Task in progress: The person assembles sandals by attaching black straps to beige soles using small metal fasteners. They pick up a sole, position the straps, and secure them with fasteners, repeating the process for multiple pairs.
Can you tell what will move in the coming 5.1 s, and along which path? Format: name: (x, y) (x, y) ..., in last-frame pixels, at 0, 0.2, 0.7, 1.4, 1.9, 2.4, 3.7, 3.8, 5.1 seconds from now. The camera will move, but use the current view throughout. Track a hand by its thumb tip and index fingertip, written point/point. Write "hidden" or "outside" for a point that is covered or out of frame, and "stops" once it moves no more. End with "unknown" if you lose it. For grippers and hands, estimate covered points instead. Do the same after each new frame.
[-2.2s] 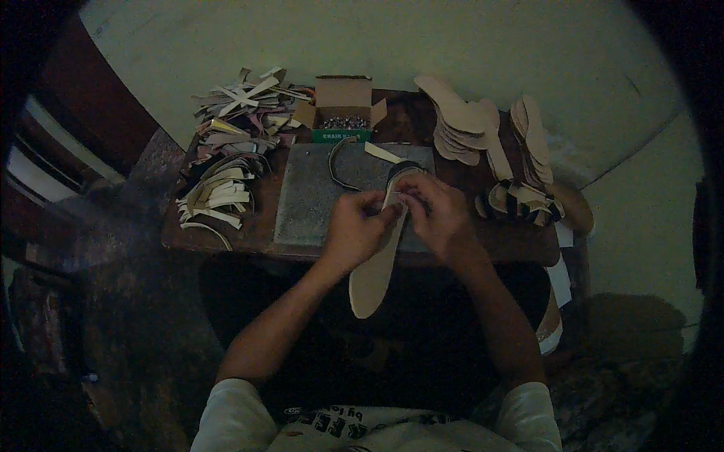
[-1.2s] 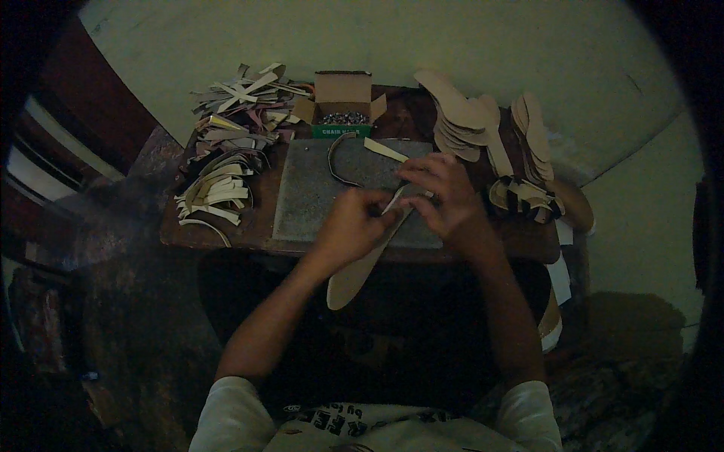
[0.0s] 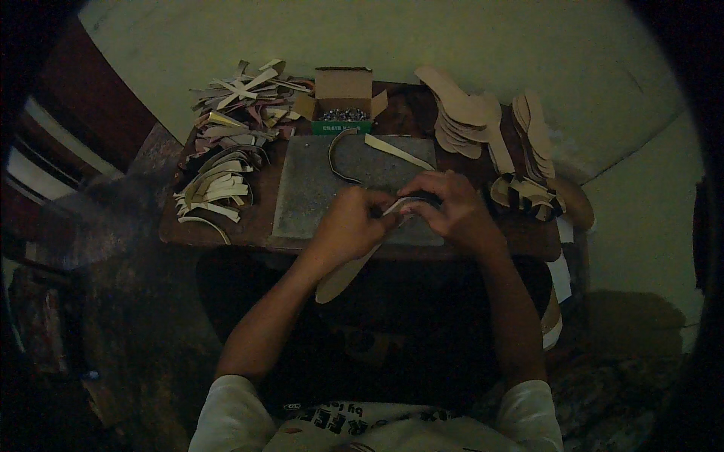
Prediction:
beige sandal sole: (366, 246) (368, 248) (364, 248) (375, 232) (334, 187) (304, 176) (351, 203) (353, 203) (384, 198)
black strap: (422, 197) (423, 197) (418, 197) (404, 157) (328, 101) (284, 95) (355, 120) (358, 120) (379, 126)
small metal fastener: hidden hidden hidden (386, 180) (312, 137) (276, 132) (338, 151) (342, 152) (361, 161)
left hand: (404, 216)/(398, 210) (400, 216)/(396, 211) (399, 214)/(392, 214) (393, 198)/(388, 201) (323, 150)/(320, 154) (295, 136)/(294, 142) (355, 161)/(352, 167) (358, 163)/(355, 168) (382, 172)/(377, 174)
right hand: (411, 209)/(410, 193) (411, 205)/(411, 191) (406, 207)/(405, 195) (405, 181)/(415, 151) (364, 127)/(363, 127) (356, 112)/(355, 109) (409, 190)/(405, 185) (410, 187)/(406, 182) (406, 170)/(406, 163)

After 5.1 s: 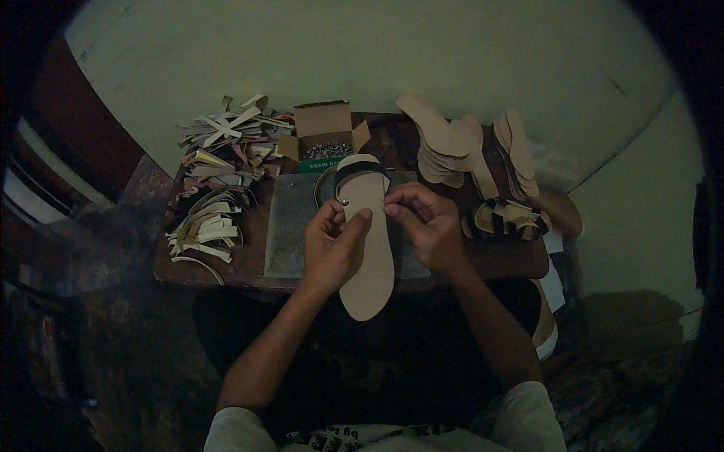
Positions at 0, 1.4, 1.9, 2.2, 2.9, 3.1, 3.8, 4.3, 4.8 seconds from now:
black strap: (361, 166) (374, 181) (377, 190) (373, 183) (364, 182) (367, 185) (372, 194) (379, 184) (373, 187)
left hand: (366, 212)/(361, 215) (373, 218)/(358, 227) (373, 222)/(364, 227) (373, 219)/(365, 223) (373, 218)/(372, 215) (374, 217)/(373, 217) (376, 218)/(367, 218) (373, 219)/(363, 217) (358, 206)/(349, 197)

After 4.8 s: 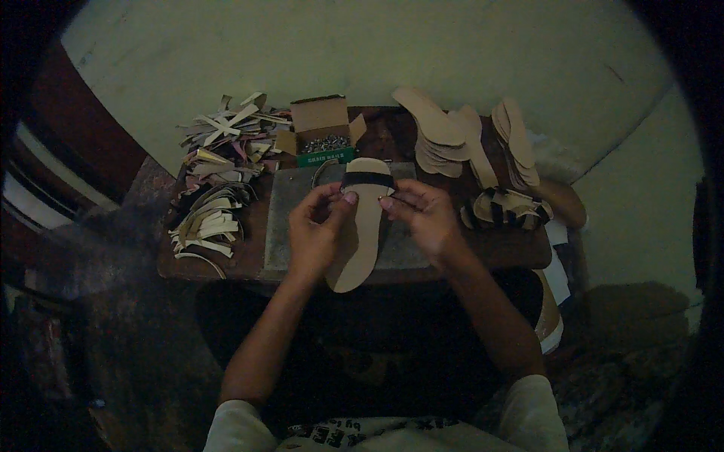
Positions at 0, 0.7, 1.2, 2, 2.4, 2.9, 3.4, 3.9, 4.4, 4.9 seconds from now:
beige sandal sole: (363, 226) (371, 250) (381, 236) (395, 225) (403, 223) (401, 227) (398, 217) (393, 201) (399, 161) (396, 169)
black strap: (369, 179) (367, 170) (372, 177) (392, 152) (385, 157) (380, 162) (380, 162) (368, 146) (407, 86) (399, 95)
black strap: (315, 176) (315, 176) (315, 176) (314, 184) (336, 176) (383, 204) (401, 221) (395, 208) (387, 178) (390, 190)
small metal fastener: hidden hidden hidden (380, 180) (377, 188) (375, 191) (374, 191) (364, 176) (390, 113) (385, 124)
small metal fastener: hidden hidden hidden hidden (401, 179) (397, 184) (394, 182) (386, 164) (420, 117) (412, 124)
left hand: (354, 197)/(346, 188) (353, 198)/(359, 203) (363, 208)/(362, 208) (315, 194)/(302, 185) (329, 196)/(326, 187) (369, 215)/(371, 203) (384, 242)/(377, 233) (385, 225)/(376, 217) (344, 190)/(354, 188) (357, 211)/(354, 200)
right hand: (383, 202)/(380, 189) (382, 201)/(382, 198) (385, 200)/(385, 199) (406, 181)/(411, 176) (405, 189)/(406, 177) (400, 212)/(402, 204) (415, 234)/(424, 223) (411, 218)/(427, 211) (404, 186)/(418, 191) (401, 195)/(414, 190)

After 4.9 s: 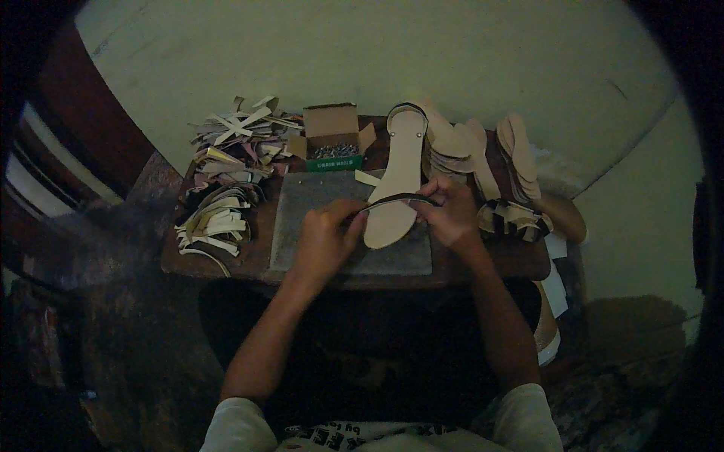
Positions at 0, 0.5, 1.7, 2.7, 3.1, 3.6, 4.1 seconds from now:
beige sandal sole: (402, 177) (386, 180) (387, 176) (377, 166) (378, 181) (378, 177) (371, 169)
black strap: (407, 105) (385, 106) (369, 105) (368, 105) (379, 110) (386, 104) (372, 92)
black strap: (396, 197) (386, 192) (390, 190) (376, 179) (383, 196) (386, 206) (381, 192)
small metal fastener: (393, 133) (372, 135) (361, 138) (358, 136) (366, 139) (371, 132) (357, 122)
small metal fastener: (419, 134) (400, 135) (388, 130) (385, 132) (390, 139) (396, 135) (386, 123)
left hand: (362, 216)/(360, 206) (355, 208)/(353, 196) (363, 206)/(376, 200) (368, 214)/(362, 210) (365, 215)/(358, 206) (357, 209)/(350, 194) (351, 200)/(346, 194)
right hand: (405, 202)/(418, 198) (396, 205)/(410, 201) (397, 201)/(410, 198) (388, 213)/(404, 202) (391, 215)/(404, 166) (397, 223)/(394, 196) (399, 206)/(403, 185)

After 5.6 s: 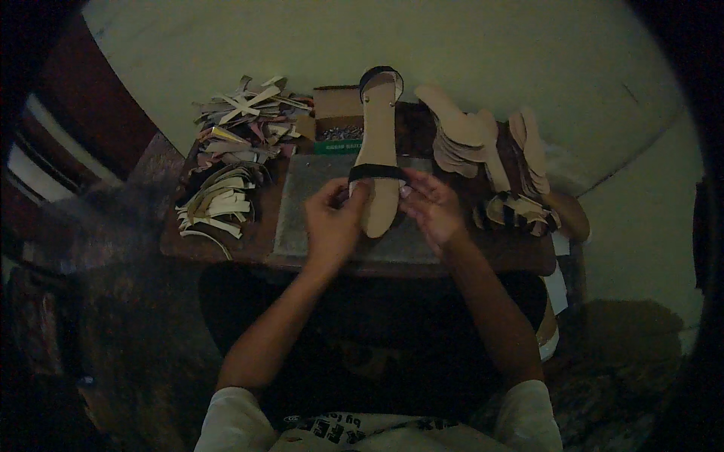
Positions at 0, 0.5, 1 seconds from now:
black strap: (378, 171) (370, 169) (362, 168)
left hand: (366, 181)/(365, 186) (359, 179)/(359, 184) (351, 174)/(350, 182)

